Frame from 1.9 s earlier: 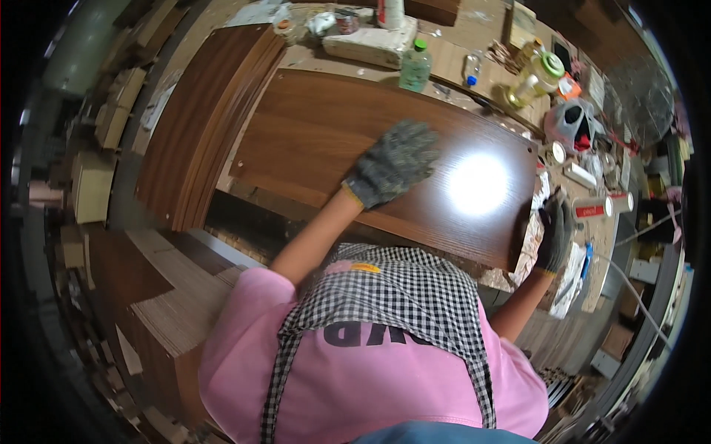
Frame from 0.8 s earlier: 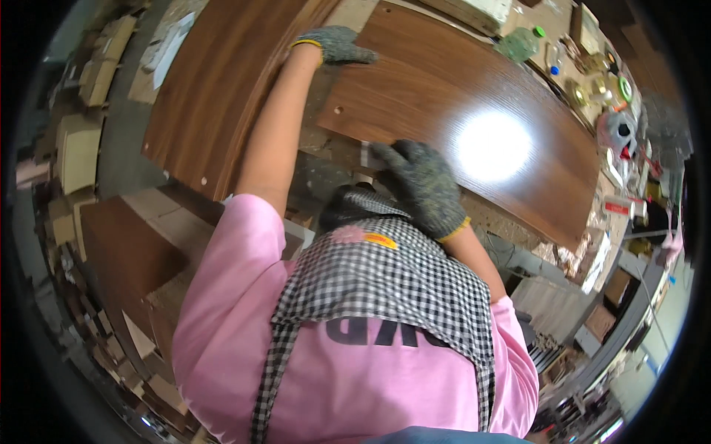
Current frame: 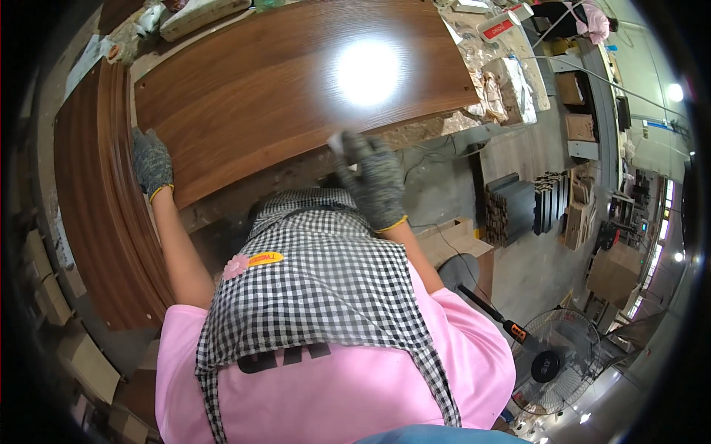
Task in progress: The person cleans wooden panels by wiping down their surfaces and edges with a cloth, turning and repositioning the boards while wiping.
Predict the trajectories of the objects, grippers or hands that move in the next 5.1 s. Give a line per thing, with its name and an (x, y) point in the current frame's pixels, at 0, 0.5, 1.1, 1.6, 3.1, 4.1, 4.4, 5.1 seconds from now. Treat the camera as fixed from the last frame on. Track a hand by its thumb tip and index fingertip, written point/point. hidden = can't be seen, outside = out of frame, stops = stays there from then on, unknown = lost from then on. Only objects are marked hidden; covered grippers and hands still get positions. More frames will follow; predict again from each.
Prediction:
stained beige cloth: (488, 94) (488, 94) (488, 94) (488, 94) (538, 96) (334, 58) (297, 69) (239, 98)
small sandpaper piece: (337, 143) (402, 124) (495, 80) (447, 55) hidden hidden hidden hidden
left hand: (148, 130)/(135, 128) (134, 141)/(123, 138) (112, 163)/(102, 159) (112, 166)/(101, 166) (311, 44)/(298, 7) (230, 42)/(258, 5) (314, 94)/(332, 75) (234, 100)/(224, 62)
right hand: (338, 160)/(344, 130) (402, 133)/(416, 109) (484, 84)/(498, 76) (443, 60)/(446, 51) (518, 100)/(539, 91) (463, 69)/(460, 48) (326, 132)/(307, 103) (364, 134)/(385, 74)

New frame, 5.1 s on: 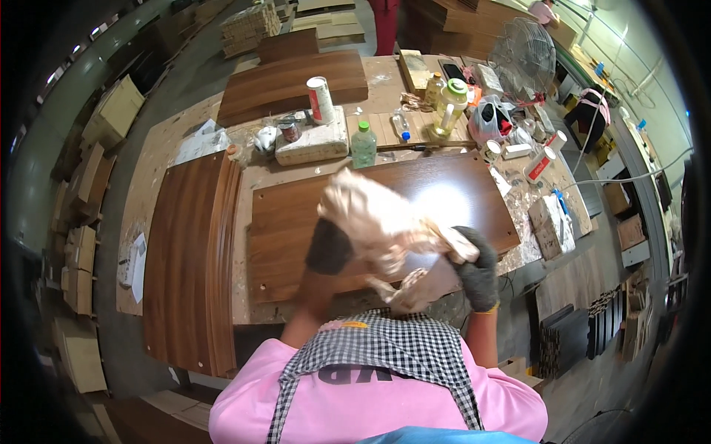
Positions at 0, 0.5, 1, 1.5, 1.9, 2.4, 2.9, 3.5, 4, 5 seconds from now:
stained beige cloth: (383, 228) (442, 244) (432, 222) (444, 282) (522, 253) (436, 251) (509, 206) (437, 180) (434, 182) (406, 217)
left hand: (375, 228)/(374, 203) (435, 281)/(436, 237) (415, 246)/(413, 215) (329, 179)/(322, 164) (348, 179)/(342, 164) (329, 184)/(321, 168) (317, 187)/(313, 170) (261, 221)/(246, 222) (273, 224)/(257, 218) (273, 214)/(253, 210)
right hand: (450, 258)/(462, 226) (464, 252)/(478, 218) (454, 279)/(482, 232) (379, 265)/(377, 235) (545, 267)/(549, 259) (411, 256)/(407, 235) (524, 203)/(526, 199) (440, 204)/(440, 179) (452, 200)/(454, 174) (426, 228)/(427, 206)

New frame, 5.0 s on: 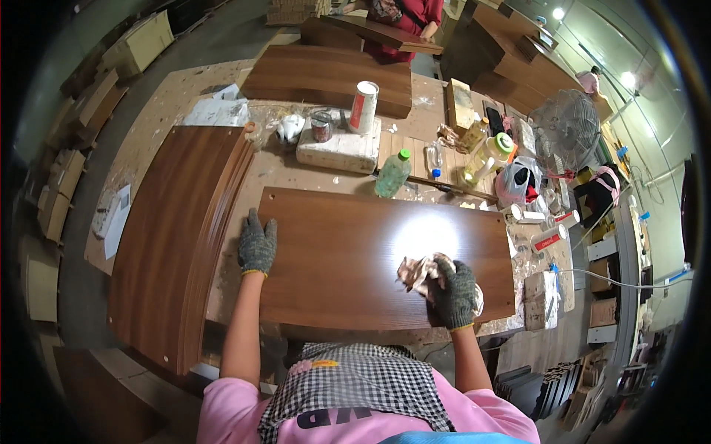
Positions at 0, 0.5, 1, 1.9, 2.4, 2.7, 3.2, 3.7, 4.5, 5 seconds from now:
stained beige cloth: (424, 275) (436, 316) (270, 320) (248, 223) (293, 247) (481, 216) (358, 254) (516, 240) (508, 228) (328, 203)
left hand: (273, 223)/(251, 211) (269, 226)/(248, 215) (271, 223)/(253, 212) (261, 264)/(252, 252) (248, 263)/(240, 253) (249, 260)/(239, 248) (241, 254)/(232, 240) (245, 252)/(235, 240) (255, 257)/(243, 247) (257, 260)/(245, 248)
right hand: (434, 281)/(441, 260) (440, 331)/(447, 301) (271, 307)/(241, 303) (259, 203)/(266, 189) (316, 253)/(315, 229) (489, 220)/(495, 210) (353, 277)/(355, 262) (519, 242)/(523, 243) (518, 234)/(516, 232) (326, 219)/(333, 195)

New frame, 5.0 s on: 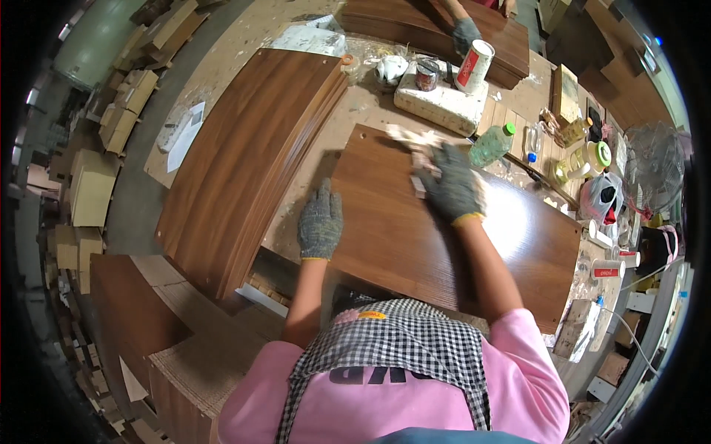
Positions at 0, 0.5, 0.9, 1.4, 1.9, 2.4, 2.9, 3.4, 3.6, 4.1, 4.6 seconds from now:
brown wooden panel: (439, 231) (439, 231) (439, 231) (439, 231) (451, 222) (449, 241) (440, 242) (443, 237) (463, 228) (453, 167) (491, 169)
stained beige cloth: (428, 158) (389, 187) (546, 248) (566, 341) (549, 319) (531, 347) (550, 353) (582, 353) (612, 339) (620, 226) (299, 131)
left hand: (337, 196)/(326, 181) (332, 204)/(325, 192) (313, 183)/(310, 168) (311, 187)/(309, 172) (305, 211)/(298, 204) (297, 230)/(288, 226) (246, 209)/(264, 201) (281, 180)/(298, 164) (262, 152)/(268, 132) (271, 95)/(292, 87) (300, 79)/(300, 68)
right hand: (422, 174)/(435, 151) (389, 198)/(385, 177) (531, 264)/(537, 252) (566, 344)/(568, 343) (550, 321)/(559, 321) (535, 342)/(545, 337) (560, 343)/(568, 337) (595, 344)/(596, 337) (632, 321)/(632, 312) (616, 222)/(633, 207) (254, 74)/(260, 70)

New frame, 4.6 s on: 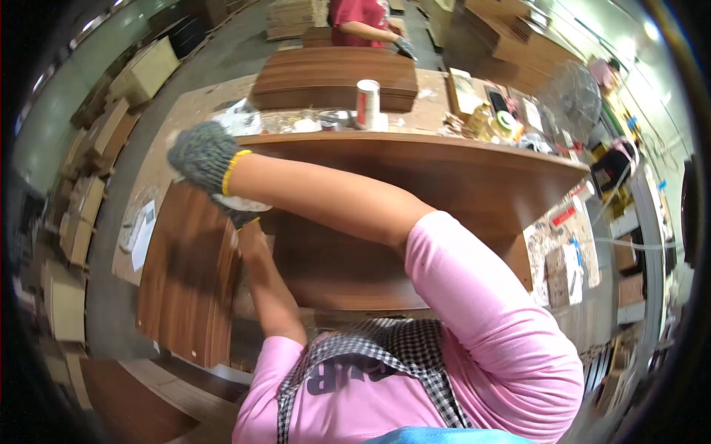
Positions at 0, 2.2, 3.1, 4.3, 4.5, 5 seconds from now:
brown wooden panel: (405, 183) (417, 189) (387, 250) (366, 253) (366, 260) (363, 236)
stained beige cloth: (228, 198) (307, 156) (598, 231) (420, 166) (481, 161) (564, 275)
green plastic bottle with green cap: hidden hidden hidden (410, 172) (457, 142) (598, 244)
left hand: (221, 163)/(219, 154) (216, 169)/(203, 163) (189, 228)/(200, 223) (154, 234)/(165, 240) (148, 246)/(159, 242) (150, 218)/(154, 209)
right hand: (188, 162)/(191, 158) (248, 131)/(238, 142) (609, 228)/(616, 217) (408, 157)/(405, 143) (489, 136)/(488, 125) (579, 261)/(576, 252)

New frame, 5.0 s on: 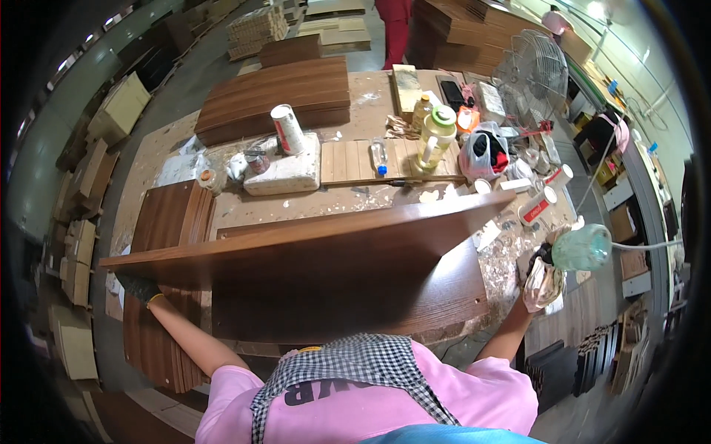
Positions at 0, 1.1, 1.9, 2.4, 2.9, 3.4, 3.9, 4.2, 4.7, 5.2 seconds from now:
brown wooden panel: (322, 255) (302, 220) (283, 223) (332, 206) (302, 230) (303, 232) (333, 216) (340, 225) (317, 251) (325, 276)
stained beige cloth: (542, 283) (545, 194) (273, 215) (192, 190) (372, 193) (412, 187) (502, 194) (471, 272) (460, 282) (469, 293)
green plastic bottle with green cap: (580, 248) (518, 278) stops
left hand: (120, 262)/(123, 254) (129, 247)/(131, 236) (138, 249)/(135, 243) (136, 235)/(141, 226) (127, 250)/(131, 240) (128, 253)/(128, 243) (127, 254)/(128, 246) (138, 261)/(140, 250) (176, 249)/(175, 242) (207, 274)/(207, 268)
right hand: (559, 266)/(556, 256) (561, 207)/(562, 181) (285, 220)/(279, 188) (202, 206)/(205, 193) (376, 192)/(392, 162) (406, 207)/(427, 176) (500, 191)/(507, 171) (490, 245)/(496, 230) (468, 243)/(472, 238) (473, 260)/(482, 255)

